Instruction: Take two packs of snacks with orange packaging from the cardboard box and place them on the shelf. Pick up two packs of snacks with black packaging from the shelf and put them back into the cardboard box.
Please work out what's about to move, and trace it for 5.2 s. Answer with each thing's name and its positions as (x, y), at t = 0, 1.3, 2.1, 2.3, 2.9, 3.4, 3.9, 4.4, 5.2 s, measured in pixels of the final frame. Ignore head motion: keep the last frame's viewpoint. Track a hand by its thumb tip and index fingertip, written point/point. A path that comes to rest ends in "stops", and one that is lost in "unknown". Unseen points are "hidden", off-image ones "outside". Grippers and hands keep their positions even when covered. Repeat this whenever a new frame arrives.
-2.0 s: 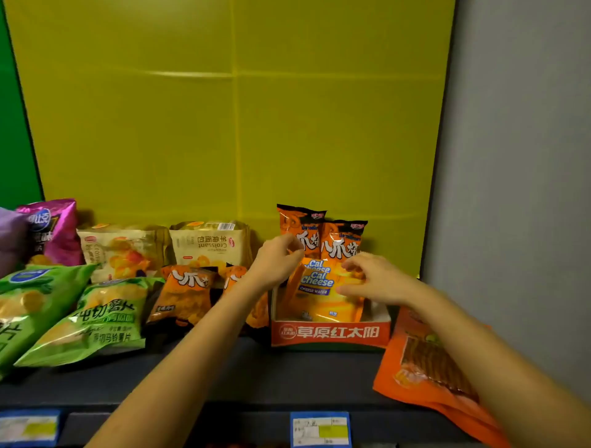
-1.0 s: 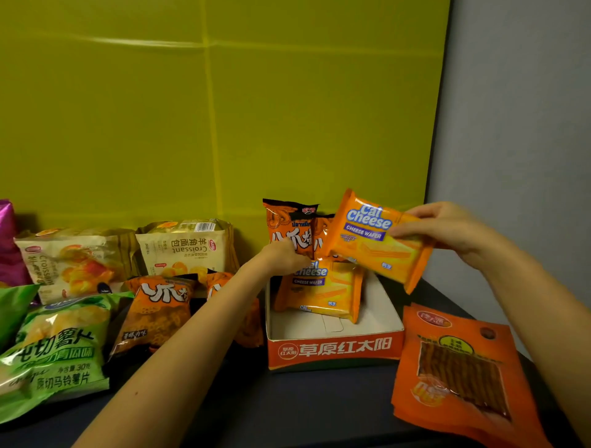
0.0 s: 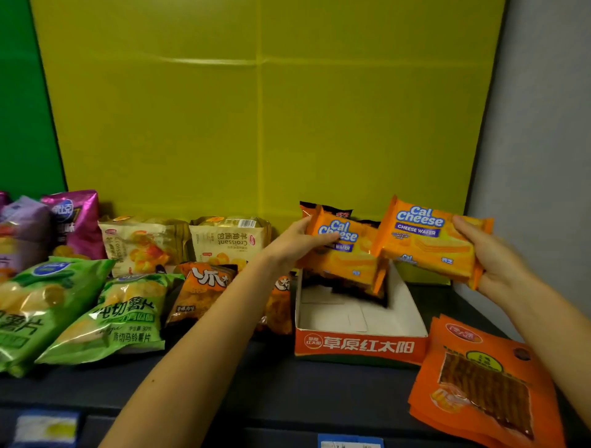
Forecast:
orange Cal Cheese wafer pack: (432, 240) outside outside outside outside outside outside outside outside
orange Cal Cheese wafer pack: (344, 248) outside outside outside outside outside outside outside outside
left hand: (340, 235)/(337, 228) outside outside outside outside outside outside outside outside
right hand: (450, 215)/(448, 220) outside outside outside outside outside outside outside outside

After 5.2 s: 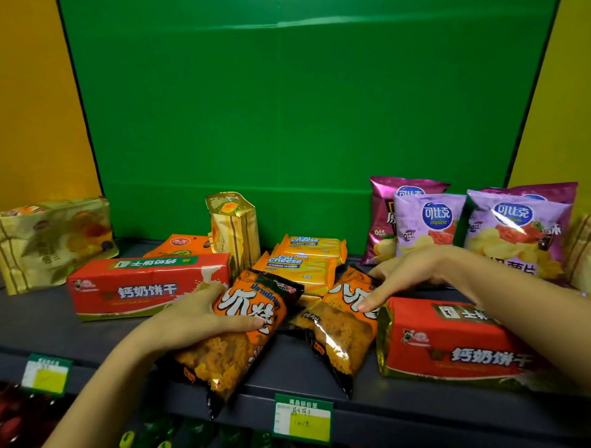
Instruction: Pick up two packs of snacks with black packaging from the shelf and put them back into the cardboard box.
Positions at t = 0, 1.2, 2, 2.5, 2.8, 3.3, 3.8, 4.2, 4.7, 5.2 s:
black and orange snack bag: (238, 331) (333, 182) hidden hidden outside outside outside outside outside outside
black and orange snack bag: (342, 323) (560, 210) hidden hidden hidden outside outside outside outside outside
left hand: (268, 325)/(247, 299) (374, 172)/(322, 160) unknown
right hand: (359, 317)/(359, 301) outside unknown

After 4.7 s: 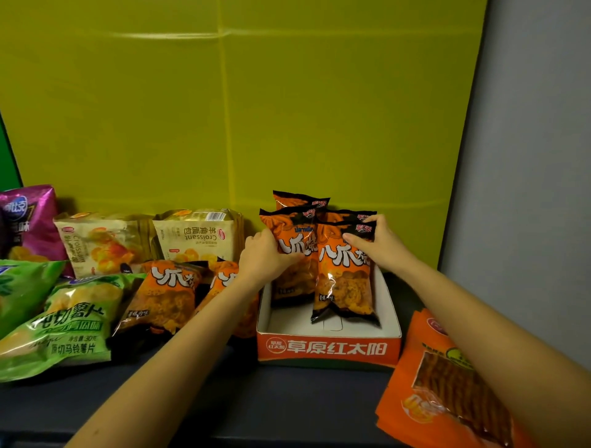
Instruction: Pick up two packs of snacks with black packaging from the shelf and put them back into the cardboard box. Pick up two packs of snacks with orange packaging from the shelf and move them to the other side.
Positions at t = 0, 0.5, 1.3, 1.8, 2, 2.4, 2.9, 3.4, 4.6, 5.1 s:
orange spicy strip packet: (452, 388) (452, 388) (452, 388) (518, 384) (538, 372) (291, 368) outside outside outside outside
orange spicy strip packet: hidden hidden outside (439, 402) (444, 372) outside hidden hidden outside outside
left hand: (305, 251)/(277, 238) (286, 230)/(270, 221) (417, 369)/(410, 383) (466, 356)/(456, 361) (457, 358)/(484, 358) outside unknown
right hand: (343, 233)/(362, 220) (385, 224)/(397, 211) (542, 397)/(566, 406) (565, 379)/(556, 406) outside/(571, 378) (341, 352)/(317, 379) outside outside outside outside

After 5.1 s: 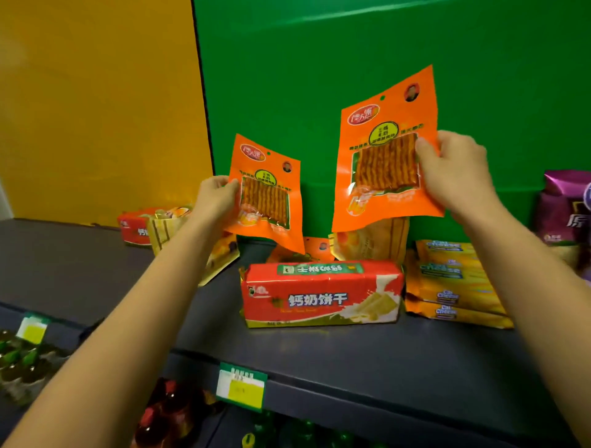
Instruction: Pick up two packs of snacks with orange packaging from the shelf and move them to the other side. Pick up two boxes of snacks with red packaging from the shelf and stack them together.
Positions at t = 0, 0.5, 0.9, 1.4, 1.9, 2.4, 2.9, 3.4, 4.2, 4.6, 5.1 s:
orange spicy strip packet: (386, 157) (340, 180) (304, 221) (297, 247) (297, 250) (297, 259) stops
orange spicy strip packet: (265, 197) (289, 241) (280, 259) (269, 274) (268, 275) hidden hidden hidden hidden hidden hidden
red biscuit pack: (321, 294) (321, 294) (321, 294) (321, 294) (321, 294) (321, 294) (321, 294) (319, 296) (264, 292) (20, 338) outside
red biscuit pack: outside outside outside outside outside outside outside outside outside (404, 268) (180, 207)
left hand: (237, 175)/(248, 185) (270, 232)/(272, 238) (284, 250)/(281, 254) (271, 245)/(279, 256) (269, 243)/(276, 252) (271, 215)/(273, 220) (347, 255)/(335, 247) (371, 324)/(331, 275) (313, 310)/(265, 234) (110, 343)/(83, 271) outside
right hand: (419, 132)/(418, 156) (359, 155)/(365, 172) (314, 202)/(323, 212) (317, 242)/(321, 248) (322, 254)/(332, 252) (329, 210)/(338, 214) (589, 226)/(584, 237) outside outside (386, 310)/(404, 235) (91, 225)/(158, 175)

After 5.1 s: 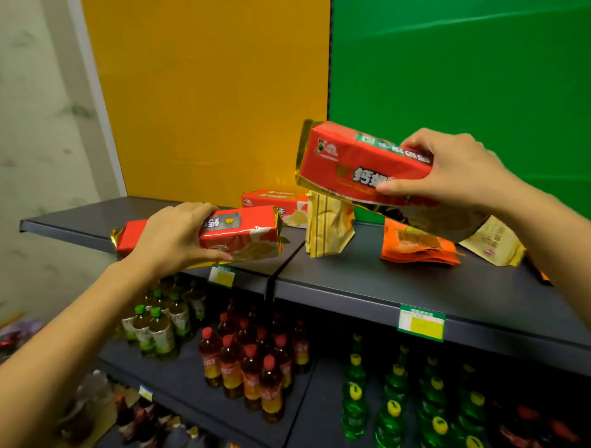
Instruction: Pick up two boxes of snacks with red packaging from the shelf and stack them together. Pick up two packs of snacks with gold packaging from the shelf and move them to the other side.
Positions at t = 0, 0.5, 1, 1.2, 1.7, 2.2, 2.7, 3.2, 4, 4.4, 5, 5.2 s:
red biscuit pack: (203, 236) (223, 213) (267, 217) (275, 220) (280, 205) stops
red biscuit pack: (388, 180) (303, 122) (280, 116) (272, 122) (258, 203) (263, 226) (267, 227) (267, 223) (259, 219) (275, 220) stops
left hand: (234, 259)/(220, 210) (240, 227)/(234, 190) (268, 224)/(271, 198) (272, 224)/(278, 200) (225, 199)/(224, 202) (215, 187)/(234, 201) (223, 193)/(239, 199) (222, 191)/(240, 199) (226, 190)/(230, 188) (242, 181)/(245, 182) (413, 255)/(412, 263) (494, 270)/(489, 276)
right hand: (373, 186)/(390, 154) (281, 129)/(307, 104) (252, 125)/(276, 111) (238, 129)/(264, 121) (214, 192)/(245, 180) (239, 220)/(258, 194) (268, 219)/(303, 191) (269, 219)/(306, 202) (271, 209)/(298, 193) (294, 211)/(287, 206) (489, 279)/(480, 275) (581, 293)/(572, 290)

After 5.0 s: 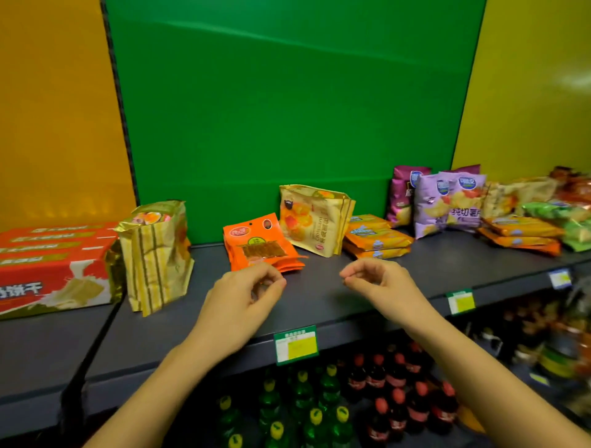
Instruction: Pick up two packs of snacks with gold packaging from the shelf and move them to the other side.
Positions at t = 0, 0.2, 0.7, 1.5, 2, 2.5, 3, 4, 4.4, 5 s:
gold croissant bag: (155, 255) (155, 255) (155, 255) (167, 253) (282, 190) (397, 127) outside (554, 173) (539, 184) (507, 195)
gold croissant bag: (315, 219) (315, 219) (315, 219) (316, 210) (342, 174) (526, 142) outside outside outside (576, 164)
left hand: (285, 281)/(283, 288) (349, 270)/(343, 275) (341, 238)/(334, 235) (208, 207)/(145, 197) unknown
right hand: (343, 278)/(340, 279) (395, 268)/(394, 268) (360, 203)/(361, 196) (317, 188)/(322, 182) (350, 159)/(358, 149) (550, 131)/(555, 113) outside outside outside outside

